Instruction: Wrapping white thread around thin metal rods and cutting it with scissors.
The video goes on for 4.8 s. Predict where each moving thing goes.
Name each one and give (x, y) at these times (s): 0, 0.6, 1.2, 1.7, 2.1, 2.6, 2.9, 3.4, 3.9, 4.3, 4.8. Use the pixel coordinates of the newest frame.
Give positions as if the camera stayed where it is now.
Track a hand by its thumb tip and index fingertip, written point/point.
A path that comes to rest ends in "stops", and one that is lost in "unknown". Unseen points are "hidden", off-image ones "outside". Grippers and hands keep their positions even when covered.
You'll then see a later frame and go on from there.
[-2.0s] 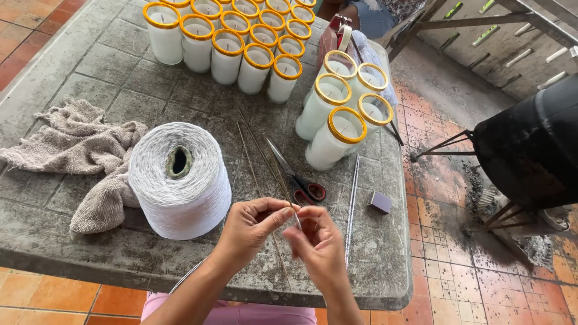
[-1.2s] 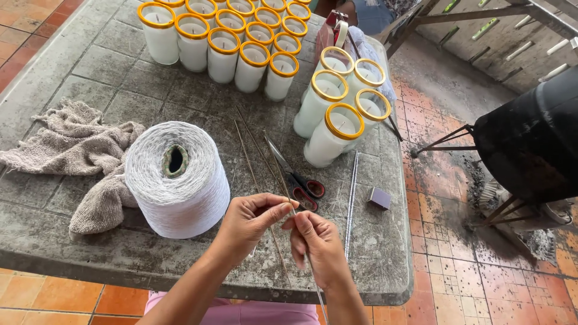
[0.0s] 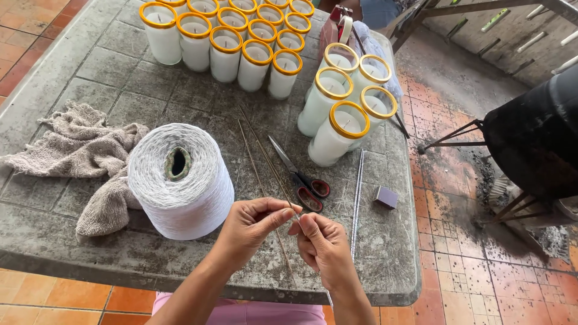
thin rod wrapped in white thread: (297, 218) (300, 218) (297, 216) (298, 222) (295, 222) (298, 225) (298, 226) (303, 224) (303, 227) (298, 230) (302, 227)
strand of white thread: hidden hidden (192, 276) (194, 278) (193, 278) (192, 279) (193, 279) (201, 272) (209, 265) (216, 260) hidden
left hand: (291, 213)/(297, 211) (294, 216)/(299, 215) (290, 214)/(295, 210) (291, 219)/(293, 212) (290, 221)/(295, 217) (291, 221)/(296, 214) (292, 221)/(297, 214) (294, 219)/(300, 212) (293, 222)/(301, 217) (292, 219)/(284, 224) (293, 220)/(301, 200)
right hand: (305, 219)/(291, 233) (296, 224)/(296, 226) (300, 219)/(291, 230) (292, 232)/(290, 232) (295, 228)/(289, 237) (291, 233)/(294, 231) (292, 235)/(291, 228) (296, 226)/(298, 231) (295, 230)/(293, 232) (288, 233)/(291, 233) (301, 231)/(294, 234)

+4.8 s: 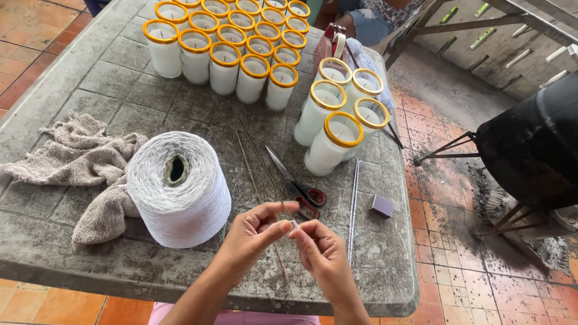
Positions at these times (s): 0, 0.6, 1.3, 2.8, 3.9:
thin rod wrapped in white thread: (299, 232) (301, 241) (302, 244) (303, 254) (307, 256)
strand of white thread: hidden hidden (228, 231) (242, 289) (244, 281)
left hand: (290, 224)/(297, 206) (292, 227)/(284, 232) (290, 221)/(296, 220) (289, 224)/(272, 233) (279, 219)/(287, 209)
right hand: (297, 236)/(290, 240) (289, 239)/(288, 237) (297, 231)/(285, 244) (293, 242)/(292, 262) (297, 242)/(299, 263)

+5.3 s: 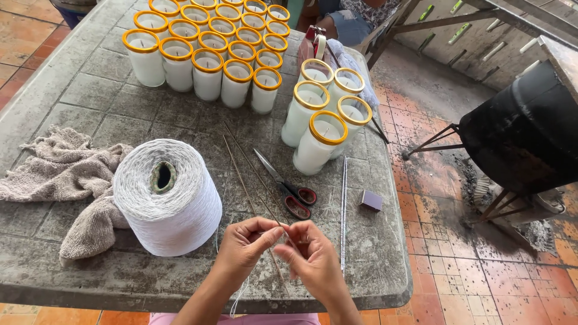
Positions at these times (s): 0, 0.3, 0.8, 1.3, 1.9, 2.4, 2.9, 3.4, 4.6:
thin rod wrapped in white thread: (301, 255) (303, 257) (303, 257) (303, 258) (303, 263) (301, 264) (304, 267) (306, 269) (315, 276)
left hand: (283, 232)/(284, 232) (281, 234)/(286, 231) (279, 234)/(287, 231) (278, 233)/(286, 228) (276, 232)/(284, 230) (279, 232)/(261, 240) (277, 235)/(263, 238) (280, 237)/(264, 239) (276, 233)/(280, 239)
right hand: (276, 249)/(284, 240) (290, 241)/(283, 247) (291, 240)/(280, 249) (288, 238)/(279, 240) (285, 238)/(277, 252) (280, 239)/(274, 257) (282, 243)/(282, 263) (284, 244)/(285, 266) (288, 245)/(292, 268)

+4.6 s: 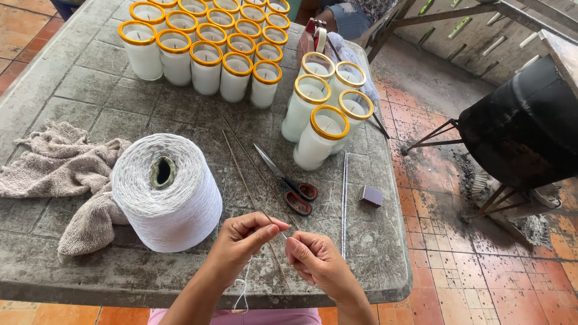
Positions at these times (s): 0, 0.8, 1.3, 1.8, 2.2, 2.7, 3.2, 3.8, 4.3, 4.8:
thin rod wrapped in white thread: (316, 271) (317, 269) (318, 265) (342, 257) (366, 254) (367, 248) (372, 246) (367, 241) (370, 235) (366, 230)
strand of white thread: (244, 284) (242, 287) (242, 288) (239, 271) (230, 293) (226, 279) (235, 282) (236, 269) (235, 272) (232, 278)
left hand: (277, 228)/(281, 234) (281, 225)/(286, 220) (279, 225)/(285, 222) (282, 236)/(283, 239) (286, 258)/(285, 266) (288, 226)/(284, 232) (299, 229)/(300, 239) (289, 222)/(289, 234) (290, 220)/(290, 231) (294, 245)/(289, 252)
right hand: (289, 241)/(293, 263) (292, 233)/(284, 253) (286, 232)/(279, 238) (288, 244)/(287, 249) (305, 239)/(306, 246) (298, 251)/(303, 257) (303, 238)/(304, 243) (307, 233)/(304, 241) (302, 235)/(297, 242) (301, 237)/(302, 243)

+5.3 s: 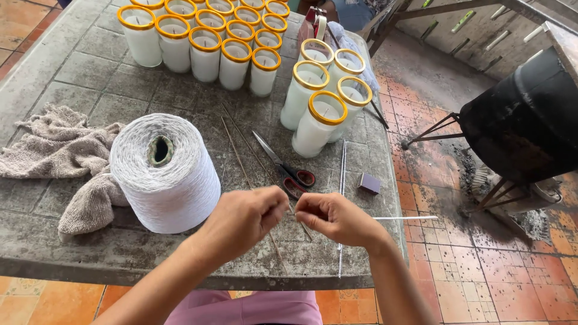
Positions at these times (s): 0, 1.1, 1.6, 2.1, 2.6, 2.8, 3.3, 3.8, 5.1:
thin rod wrapped in white thread: (365, 218) (361, 218) (360, 229) (343, 228) (342, 232) (344, 240) (335, 240) (334, 235) (328, 273)
strand of white thread: (291, 210) (294, 212) (214, 237) (284, 208) (278, 228) (288, 211) (286, 202) (278, 200) (233, 227)
left hand: (281, 205)/(280, 214) (288, 209)/(283, 215) (288, 215)/(279, 221) (275, 194)/(272, 200) (276, 209)/(268, 210) (281, 209)/(277, 211) (277, 213)/(278, 204) (271, 204)/(274, 206) (287, 193)/(293, 204)
right hand: (296, 215)/(292, 224) (296, 219)/(298, 224) (287, 208)/(280, 213) (284, 223)/(286, 239) (272, 225)/(274, 238) (287, 210)/(286, 226) (281, 200)/(285, 199) (276, 207)/(279, 206) (317, 213)/(312, 213)

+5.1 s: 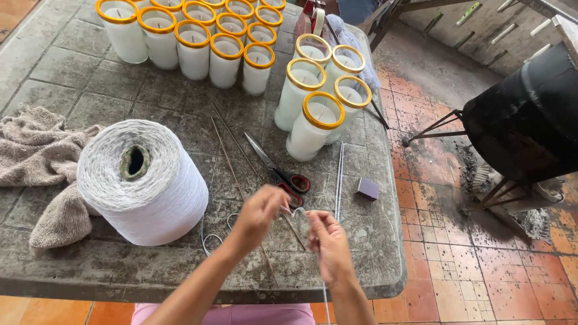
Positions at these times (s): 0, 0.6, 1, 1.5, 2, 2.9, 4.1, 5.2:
scissors with red and black handles: (275, 171) (262, 176) (250, 175) (275, 228) (315, 245) (298, 231) (286, 220) (289, 199)
thin rod wrapped in white thread: (324, 280) (325, 275) (321, 276) (330, 276) (335, 279) (338, 285) (326, 229) (330, 228)
strand of white thread: (226, 230) (210, 240) (255, 223) (238, 214) stops
left hand: (282, 197)/(289, 207) (267, 207)/(259, 189) (256, 203)/(240, 169) (286, 267)/(287, 238) (309, 281)/(318, 270) (268, 256)/(280, 221) (283, 247)/(279, 224) (288, 215)/(283, 196)
right hand: (313, 217)/(308, 217) (316, 213)/(314, 214) (315, 216)/(313, 212) (331, 212)/(332, 205) (328, 217)/(328, 215) (320, 228)/(319, 222) (340, 166)/(348, 153) (293, 198)/(285, 184)

